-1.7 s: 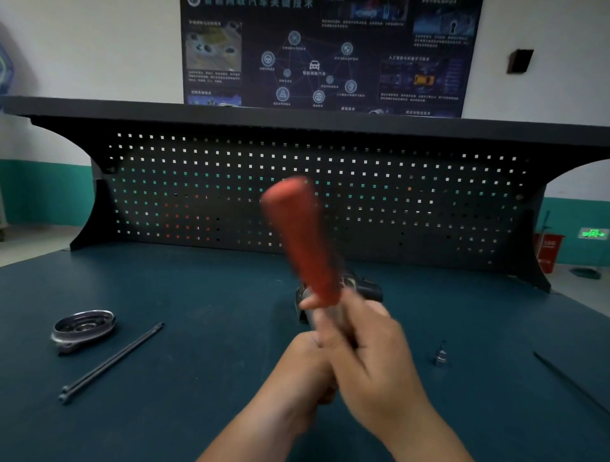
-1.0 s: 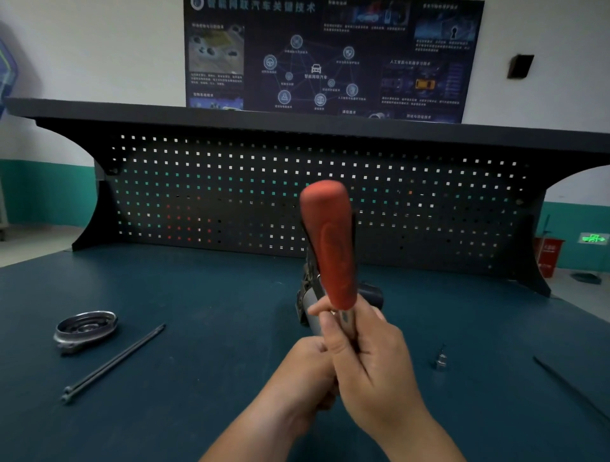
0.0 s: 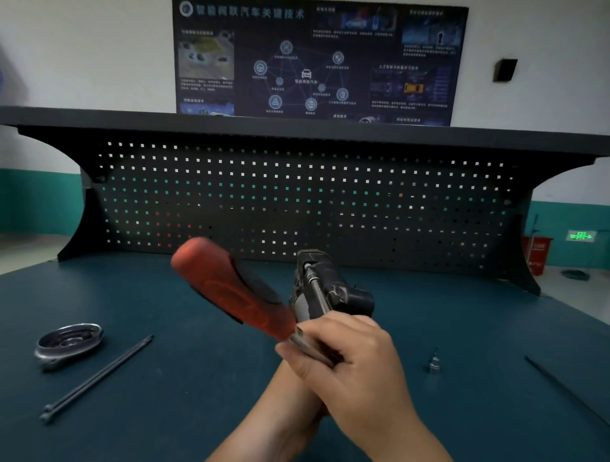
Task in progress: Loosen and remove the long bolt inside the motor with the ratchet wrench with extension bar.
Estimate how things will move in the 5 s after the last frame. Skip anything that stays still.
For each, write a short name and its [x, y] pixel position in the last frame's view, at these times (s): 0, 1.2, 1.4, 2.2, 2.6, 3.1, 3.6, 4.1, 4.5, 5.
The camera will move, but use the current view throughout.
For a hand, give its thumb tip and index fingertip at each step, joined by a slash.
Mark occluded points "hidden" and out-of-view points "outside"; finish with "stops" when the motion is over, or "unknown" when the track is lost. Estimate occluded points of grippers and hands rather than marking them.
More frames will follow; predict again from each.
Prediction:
red-handled ratchet wrench with extension bar: [290, 333] [396, 281] [328, 311] [425, 283] [309, 330] [400, 288] [452, 300] [338, 305] [386, 289] [453, 303]
left hand: [329, 354]/[333, 345] [362, 341]/[336, 379] [360, 336]/[360, 359] [361, 346]/[339, 386] [352, 344]/[357, 356] [369, 343]/[335, 381] [362, 338]/[340, 381] [361, 346]/[357, 368] [361, 348]/[337, 380] [360, 337]/[347, 381]
right hand: [274, 342]/[286, 333] [366, 283]/[353, 308] [310, 321]/[300, 333] [398, 277]/[371, 299] [297, 336]/[282, 331] [371, 291]/[350, 308] [424, 290]/[404, 303] [316, 314]/[298, 317] [360, 299]/[338, 308] [427, 289]/[406, 308]

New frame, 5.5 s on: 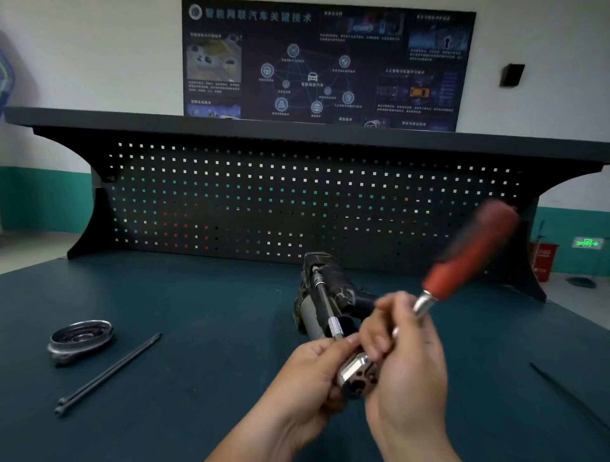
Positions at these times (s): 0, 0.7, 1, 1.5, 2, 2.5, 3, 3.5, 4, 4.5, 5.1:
red-handled ratchet wrench with extension bar: [429, 295] [295, 352] [432, 290] [340, 319] [359, 308] [449, 300] [368, 301] [329, 325] [385, 297] [447, 307] [392, 297]
left hand: [369, 343]/[352, 367] [332, 357]/[343, 377] [370, 345]/[349, 377] [363, 354]/[362, 356] [370, 354]/[356, 373] [371, 343]/[355, 382] [361, 354]/[351, 377] [362, 341]/[367, 356] [369, 340]/[360, 368] [372, 345]/[352, 368] [372, 352]/[359, 381]
right hand: [396, 290]/[376, 315] [288, 357]/[293, 363] [401, 282]/[377, 310] [322, 326]/[317, 343] [337, 316]/[320, 315] [420, 288]/[399, 308] [337, 303]/[324, 308] [307, 329]/[293, 319] [353, 306]/[336, 302] [413, 297]/[396, 297] [362, 294]/[347, 295]

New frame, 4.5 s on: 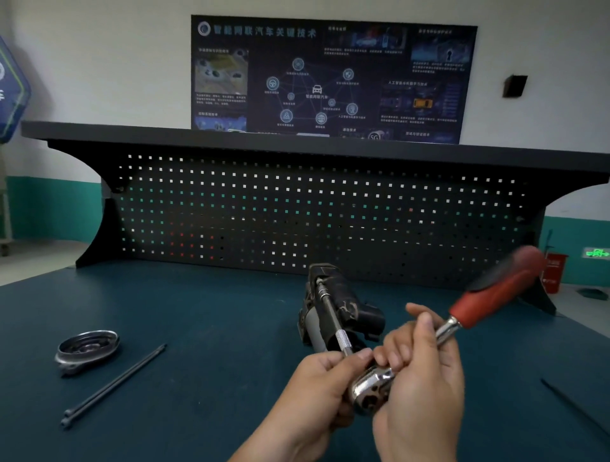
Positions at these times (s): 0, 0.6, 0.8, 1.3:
red-handled ratchet wrench with extension bar: [455, 322] [398, 311] [458, 307] [403, 305]
left hand: [378, 360]/[358, 383] [379, 367]/[365, 397] [374, 357]/[364, 397] [363, 355]/[359, 385]
right hand: [419, 311]/[403, 311] [369, 309]/[354, 310] [427, 298]/[409, 305] [373, 295]/[355, 322]

